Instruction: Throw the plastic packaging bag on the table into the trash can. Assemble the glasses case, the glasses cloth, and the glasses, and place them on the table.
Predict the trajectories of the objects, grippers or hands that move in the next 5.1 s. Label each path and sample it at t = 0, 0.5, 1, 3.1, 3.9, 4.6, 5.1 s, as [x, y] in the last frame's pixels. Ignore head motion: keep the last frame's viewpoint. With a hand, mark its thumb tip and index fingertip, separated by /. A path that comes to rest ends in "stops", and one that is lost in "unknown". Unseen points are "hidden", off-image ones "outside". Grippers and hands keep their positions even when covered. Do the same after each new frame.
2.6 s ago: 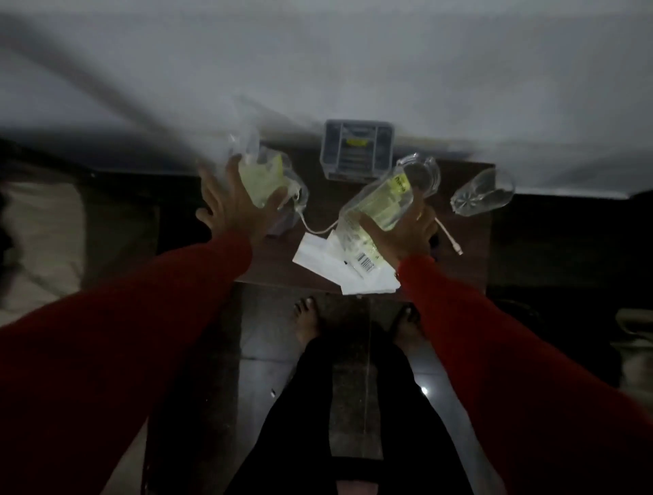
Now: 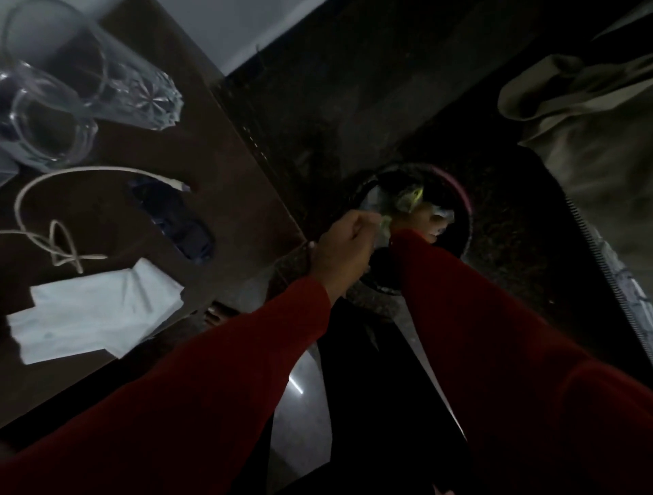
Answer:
blue glasses: [171, 217] [171, 217] [171, 217] outside outside hidden hidden
left hand: [372, 215]/[387, 216] [350, 235]/[365, 235] [118, 239]/[137, 230] outside outside outside outside

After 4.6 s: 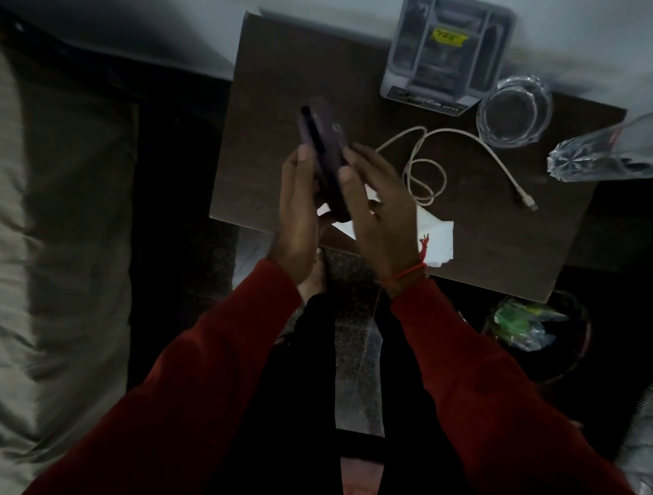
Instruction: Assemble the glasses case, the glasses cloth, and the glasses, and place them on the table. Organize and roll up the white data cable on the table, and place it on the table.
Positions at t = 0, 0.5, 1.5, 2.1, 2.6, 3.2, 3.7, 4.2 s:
purple glasses case: [326, 155] [338, 136] [353, 158] [341, 165] [343, 148] [299, 115] [300, 127] [300, 127]
white data cable: [428, 163] [428, 163] [428, 163] [428, 163] [428, 163] [428, 163] [434, 159] [463, 176]
left hand: [309, 153]/[321, 153] [333, 143]/[333, 131] [355, 166]/[340, 157] [310, 145]/[316, 142] [341, 154]/[324, 141] [298, 96]/[281, 89] [383, 167]/[373, 165] [440, 130]/[457, 114]
right hand: [349, 171]/[350, 152] [344, 186]/[349, 154] [392, 182]/[399, 151] [363, 185]/[374, 155] [339, 193]/[368, 145] [418, 187]/[443, 164] [438, 179]/[437, 175] [490, 143]/[489, 127]

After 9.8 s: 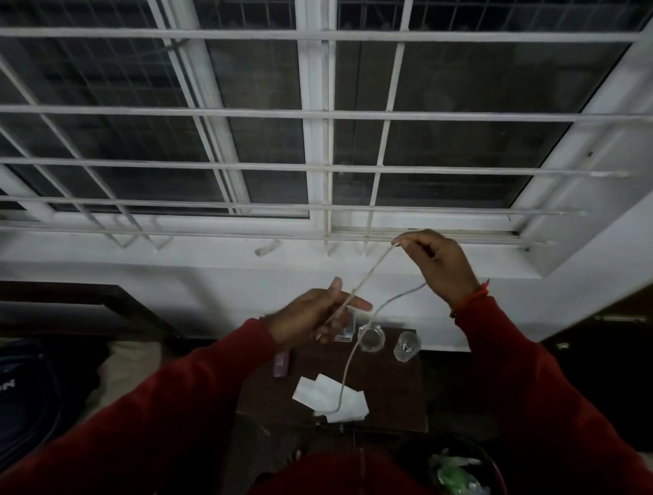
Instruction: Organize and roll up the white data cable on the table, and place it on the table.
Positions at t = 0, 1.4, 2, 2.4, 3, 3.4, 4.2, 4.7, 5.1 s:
white data cable: [375, 270] [333, 265] [334, 271] [352, 307] [370, 297] [374, 296] [372, 302] [374, 309] [357, 310]
left hand: [342, 282]/[368, 305] [345, 259]/[348, 264] [327, 231]/[348, 236] [367, 265]/[380, 310] [377, 284]/[371, 302] [365, 300]/[362, 276] [367, 302]/[369, 300] [356, 288]/[376, 304] [340, 276]/[365, 302]
right hand: [405, 244]/[395, 243] [349, 300]/[340, 298] [349, 309]/[337, 301] [363, 291]/[366, 291] [371, 276]/[372, 283] [385, 269]/[384, 279] [388, 273]/[387, 282] [392, 275]/[384, 283] [376, 296]/[365, 294]

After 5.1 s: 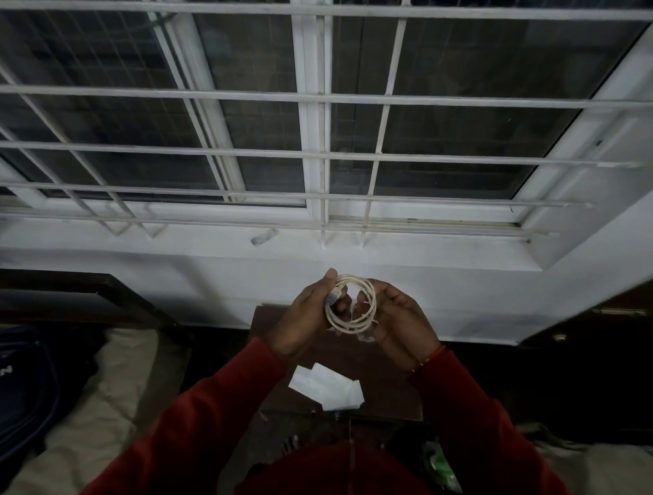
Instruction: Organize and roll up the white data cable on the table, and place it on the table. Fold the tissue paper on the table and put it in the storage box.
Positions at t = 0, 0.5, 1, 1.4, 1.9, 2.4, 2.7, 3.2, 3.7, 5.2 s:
white data cable: [351, 303] [355, 309] [314, 303] [298, 316] stops
white folded tissue: [345, 397] [345, 397] [345, 397] [345, 397] [345, 397] [345, 397] [337, 399] [339, 393] [337, 386] [346, 366]
white tissue sheets: [328, 383] [328, 383] [328, 383] [328, 383] [328, 383] [328, 383] [327, 384] [333, 383] [325, 361] [325, 363]
white folded tissue: [301, 380] [301, 380] [301, 380] [301, 380] [301, 380] [301, 380] [303, 381] [307, 383] [311, 385] [325, 377]
left hand: [334, 269]/[359, 296] [347, 289]/[351, 281] [307, 294]/[307, 294] [290, 311]/[293, 309] unknown
right hand: [371, 290]/[359, 287] [372, 284]/[360, 283] [329, 308]/[335, 291] [318, 327]/[316, 322] [334, 364]/[331, 360] [324, 394]/[330, 376] [333, 419]/[329, 393] [341, 390]/[341, 391] [332, 390]/[339, 381] [347, 360]/[344, 356]

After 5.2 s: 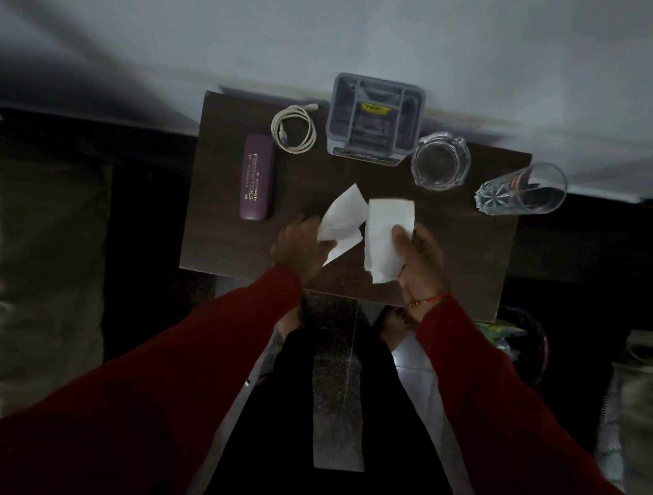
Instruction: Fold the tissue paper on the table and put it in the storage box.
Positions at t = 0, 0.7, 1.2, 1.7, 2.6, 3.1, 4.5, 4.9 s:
white folded tissue: [389, 238] [430, 129] [423, 113] [423, 113] [423, 113] [423, 113] hidden hidden
white tissue sheets: [343, 216] [358, 224] [366, 220] [381, 177] [329, 191] [335, 183] hidden hidden
white folded tissue: [343, 243] [343, 167] [341, 160] [300, 148] [284, 138] [297, 177] [330, 198] [331, 205]
left hand: [335, 241]/[319, 230] [356, 210]/[349, 201] [354, 200]/[355, 196] [313, 177]/[326, 175] [277, 157]/[323, 158] [279, 158]/[315, 160] [305, 180]/[319, 178] [307, 185]/[323, 183]
right hand: [394, 230]/[390, 222] [428, 109]/[439, 99] [455, 95]/[464, 96] [400, 169]/[393, 166] [334, 189]/[341, 187] [339, 181]/[340, 173] unknown

